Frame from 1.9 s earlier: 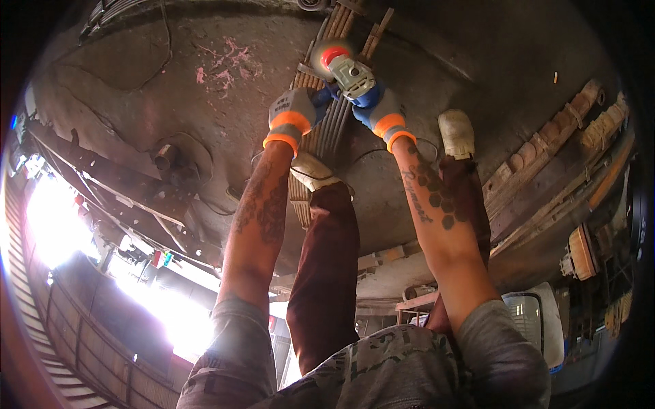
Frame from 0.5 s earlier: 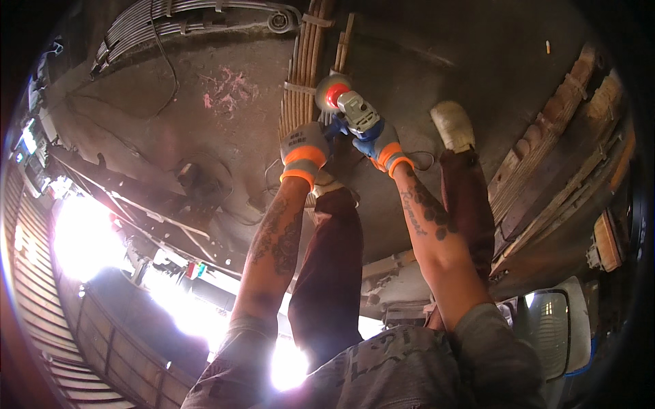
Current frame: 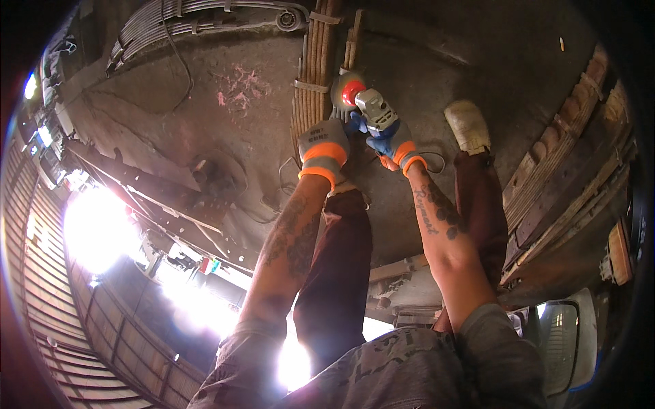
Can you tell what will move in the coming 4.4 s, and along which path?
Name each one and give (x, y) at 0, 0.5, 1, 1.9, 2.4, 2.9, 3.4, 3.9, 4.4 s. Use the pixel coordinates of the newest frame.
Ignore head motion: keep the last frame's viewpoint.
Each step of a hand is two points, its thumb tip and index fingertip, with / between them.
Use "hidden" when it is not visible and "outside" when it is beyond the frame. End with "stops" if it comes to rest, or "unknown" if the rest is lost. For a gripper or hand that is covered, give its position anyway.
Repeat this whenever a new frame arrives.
angle grinder with red wire cup brush: (376, 112) (382, 115) (384, 114) (407, 100) (383, 116) (336, 150) (322, 154) (320, 113) (340, 110)
black power cord: (283, 169) (283, 169) (283, 169) (283, 169) (341, 159) (338, 144) (421, 247) (414, 214) (414, 214)
left hand: (346, 127)/(339, 133) (354, 129)/(348, 129) (352, 127)/(347, 127) (323, 204)/(305, 203) (344, 162)/(341, 165) (338, 160)/(333, 159) (401, 256)/(409, 256) (344, 199)/(316, 212) (374, 125)/(368, 126)
right hand: (367, 139)/(373, 125) (371, 140)/(376, 129) (362, 135)/(365, 126) (413, 141)/(415, 124) (381, 137)/(385, 114) (345, 169)/(342, 147) (341, 174)/(338, 157) (357, 132)/(342, 114) (361, 103)/(332, 103)

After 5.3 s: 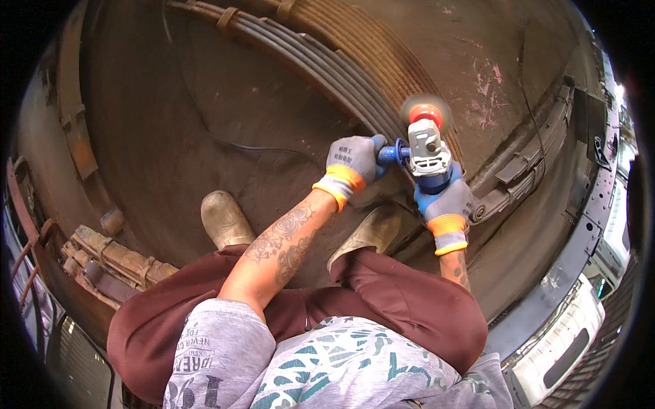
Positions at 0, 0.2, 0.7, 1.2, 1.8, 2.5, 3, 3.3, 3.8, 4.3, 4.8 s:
angle grinder with red wire cup brush: (429, 153) (435, 156) (428, 148) (426, 160) (408, 159) (451, 228) (448, 174) (443, 170) (433, 153) (432, 165) (433, 163)
left hand: (384, 157)/(380, 151) (387, 161)/(383, 154) (383, 158)/(381, 151) (376, 167)/(375, 159) (375, 164)/(369, 160) (408, 217)/(402, 210) (402, 181)/(403, 172) (395, 178)/(397, 171) (384, 161)/(386, 157) (385, 172)/(387, 167) (388, 171)/(391, 164)
right hand: (421, 181)/(441, 166) (422, 181)/(443, 168) (419, 179)/(441, 162) (414, 184)/(434, 172) (413, 185)/(433, 173) (439, 242)/(457, 230) (432, 202)/(456, 183) (428, 190)/(448, 170) (420, 184)/(441, 166) (420, 192)/(440, 173) (421, 184)/(443, 167)

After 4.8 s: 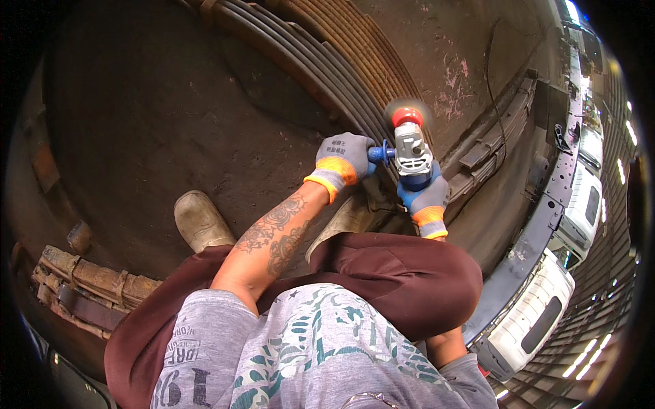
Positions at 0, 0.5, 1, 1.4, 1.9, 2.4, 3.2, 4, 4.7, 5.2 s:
angle grinder with red wire cup brush: (411, 153) (412, 147) (412, 155) (414, 152) (408, 146) (389, 115) (367, 84) (410, 148) (420, 152) (423, 154)
left hand: (369, 161)/(371, 154) (368, 160)/(368, 152) (368, 166)/(370, 154) (371, 162)/(369, 155) (366, 156)/(364, 147) (345, 130)/(344, 120) (330, 107)/(327, 95) (367, 157)/(367, 150) (376, 160)/(377, 155) (376, 161)/(378, 158)
right hand: (399, 173)/(420, 157) (399, 174)/(419, 158) (399, 176)/(418, 162) (399, 175)/(419, 159) (394, 168)/(412, 151) (382, 147)/(404, 127) (371, 125)/(392, 103) (402, 167)/(413, 146) (419, 163)/(423, 148) (409, 176)/(425, 149)

